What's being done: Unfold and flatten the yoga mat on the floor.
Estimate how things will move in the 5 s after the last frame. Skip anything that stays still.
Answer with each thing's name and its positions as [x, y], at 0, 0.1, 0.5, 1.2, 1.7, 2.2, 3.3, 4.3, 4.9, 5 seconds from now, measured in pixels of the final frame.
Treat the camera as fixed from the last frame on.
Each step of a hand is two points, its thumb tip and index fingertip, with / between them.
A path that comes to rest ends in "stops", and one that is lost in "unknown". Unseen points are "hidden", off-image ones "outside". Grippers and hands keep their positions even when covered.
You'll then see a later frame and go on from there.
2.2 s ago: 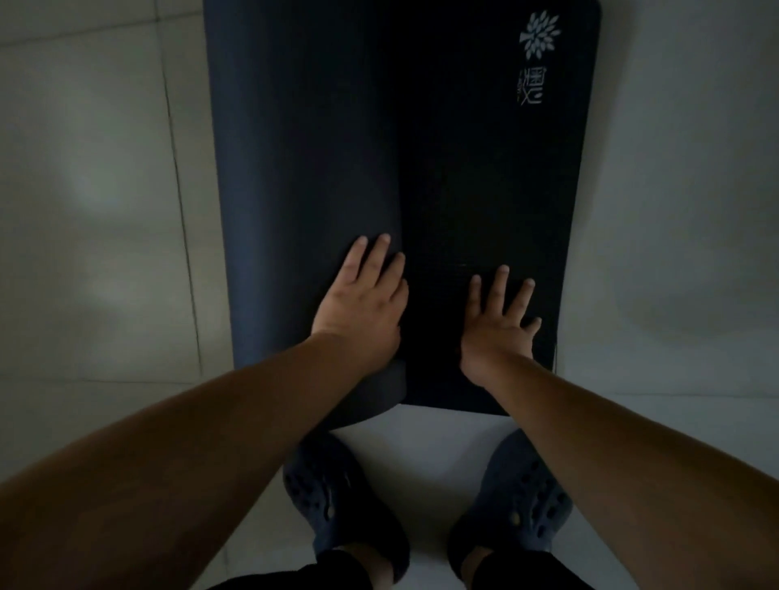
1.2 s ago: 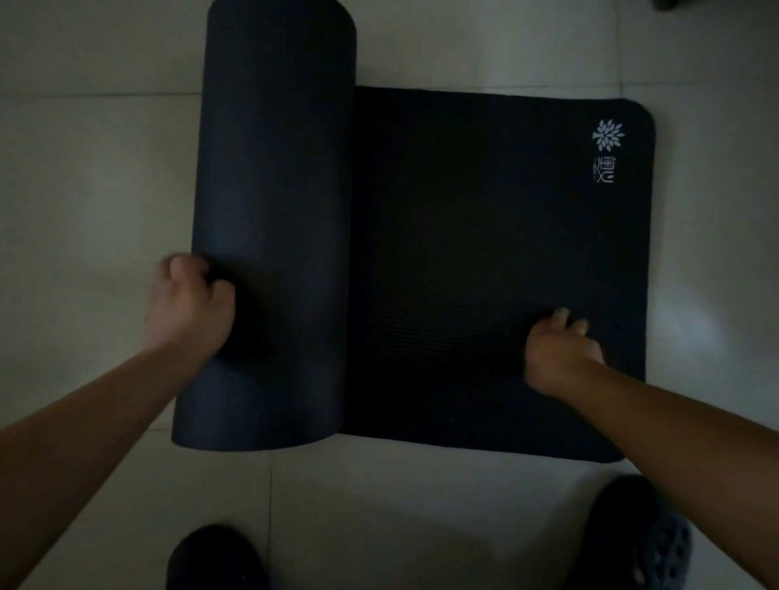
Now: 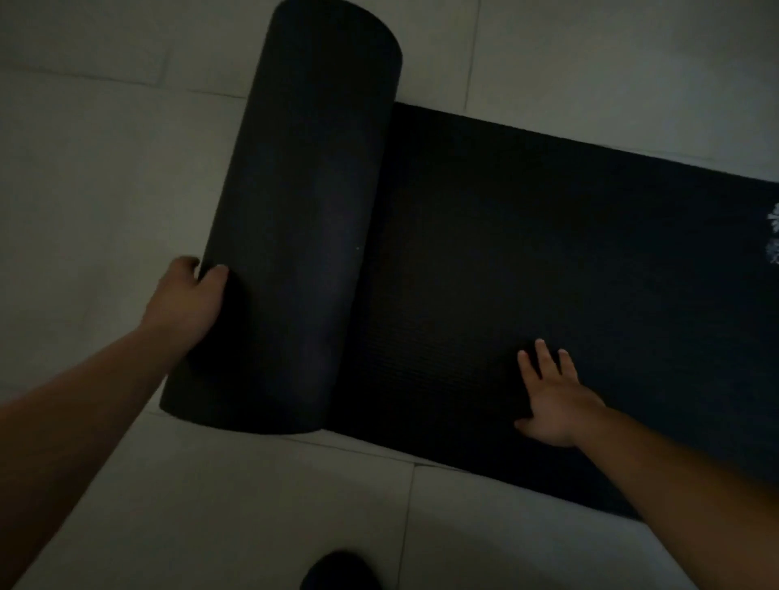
black yoga mat: [456, 280] [468, 283] [464, 282] [408, 276] [419, 277] [421, 284] [311, 250] [301, 255] [327, 261] [333, 265]
left hand: [224, 267]/[198, 269] [241, 278]/[222, 246] [345, 329]/[353, 289] [187, 303]/[151, 266] [64, 256]/[43, 206] [147, 274]/[180, 242] outside outside [7, 280]/[39, 229] outside/[24, 240]
right hand: [512, 425]/[522, 351] [504, 407]/[517, 345] [412, 353]/[417, 279] [401, 355]/[415, 275] [299, 304]/[336, 267] [169, 299]/[208, 246] [113, 305]/[168, 245] [115, 308]/[163, 244] [128, 303]/[173, 254] [119, 308]/[166, 265]

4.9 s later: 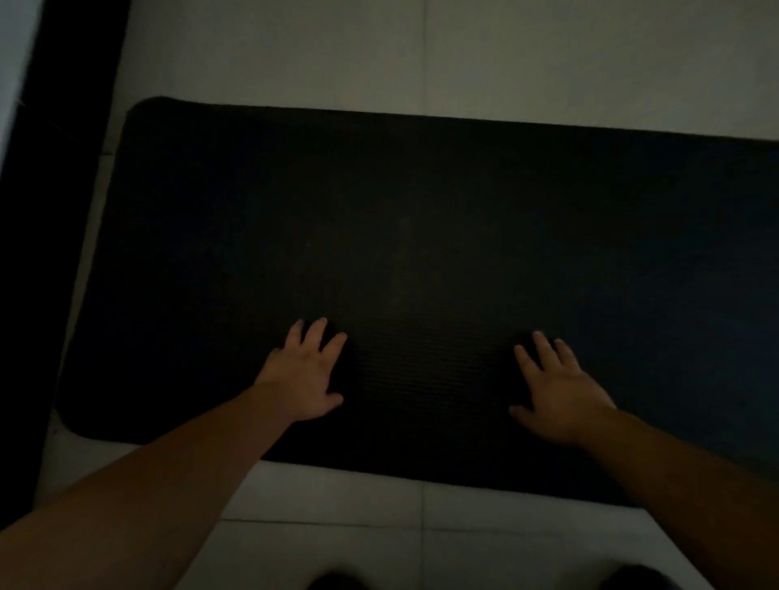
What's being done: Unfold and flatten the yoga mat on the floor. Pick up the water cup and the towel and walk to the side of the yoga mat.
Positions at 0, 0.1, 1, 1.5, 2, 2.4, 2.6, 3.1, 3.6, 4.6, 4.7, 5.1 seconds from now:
black yoga mat: [487, 298] [500, 302] [482, 281] [482, 281] [482, 281] [482, 281] [482, 281] [482, 281] hidden hidden hidden hidden
left hand: [346, 402]/[343, 334] [358, 398]/[349, 353] unknown
right hand: [508, 411]/[517, 343] [532, 424]/[537, 360] unknown

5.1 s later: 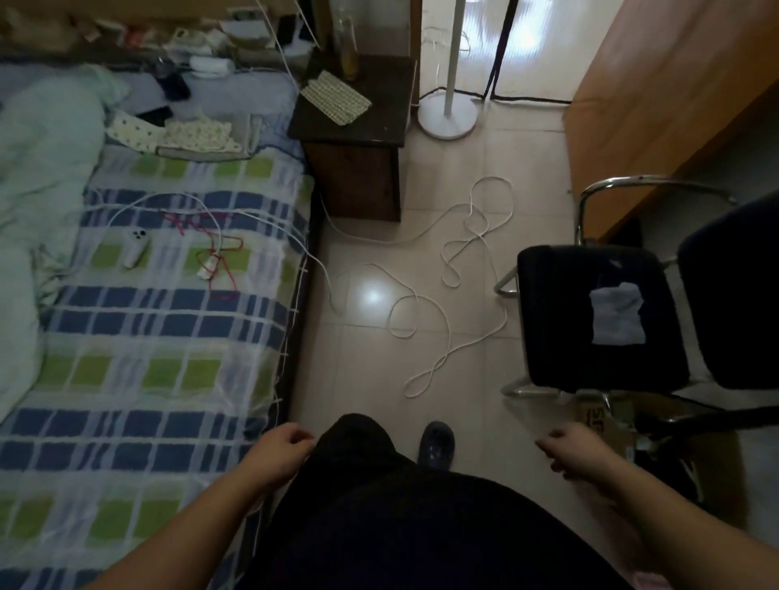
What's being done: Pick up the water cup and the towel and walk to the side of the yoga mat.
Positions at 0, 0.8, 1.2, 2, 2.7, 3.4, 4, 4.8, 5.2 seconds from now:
checkered towel: [336, 97] [336, 97] [336, 97] [334, 93] [335, 98] [314, 104] [295, 141] [413, 318] [475, 377]
clear water cup with gold-rimmed lid: [348, 49] [348, 49] [348, 49] [348, 49] [352, 56] [353, 38] [362, 67] [267, 181] [238, 287]
left hand: [312, 443]/[316, 441] [239, 211]/[239, 213] [306, 166]/[304, 163] [327, 88]/[318, 112] [328, 95]/[326, 105] [306, 92]/[302, 107] [286, 133]/[286, 153] [409, 319]/[418, 322] [467, 390]/[471, 386]
right hand: [541, 446]/[549, 459] [447, 229]/[452, 237] [443, 155]/[447, 161] [344, 52]/[362, 50] [338, 58]/[348, 51] [344, 40]/[351, 29] [366, 64]/[365, 58] [282, 186]/[260, 175] [263, 283]/[237, 284]

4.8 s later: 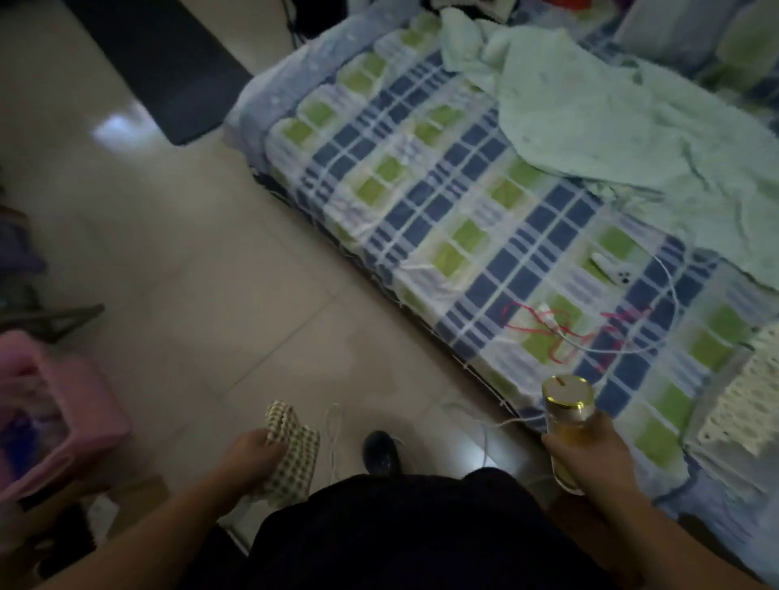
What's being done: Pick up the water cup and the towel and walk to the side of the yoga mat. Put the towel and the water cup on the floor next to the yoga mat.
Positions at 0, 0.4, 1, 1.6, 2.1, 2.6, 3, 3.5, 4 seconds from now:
checkered towel: [290, 453] [204, 461] [136, 326] outside outside outside outside outside [74, 92]
clear water cup with gold-rimmed lid: [568, 428] [449, 317] [307, 190] [179, 120] [144, 71] outside outside outside [103, 67]
left hand: [284, 445]/[281, 453] [197, 443]/[201, 450] [119, 320]/[128, 326] outside outside unknown
right hand: [543, 439]/[573, 424] [437, 343]/[453, 321] [306, 209]/[315, 194] [176, 140]/[184, 127] [138, 87]/[151, 81] [51, 5]/outside [33, 4]/outside [43, 4]/outside [98, 77]/[104, 68]

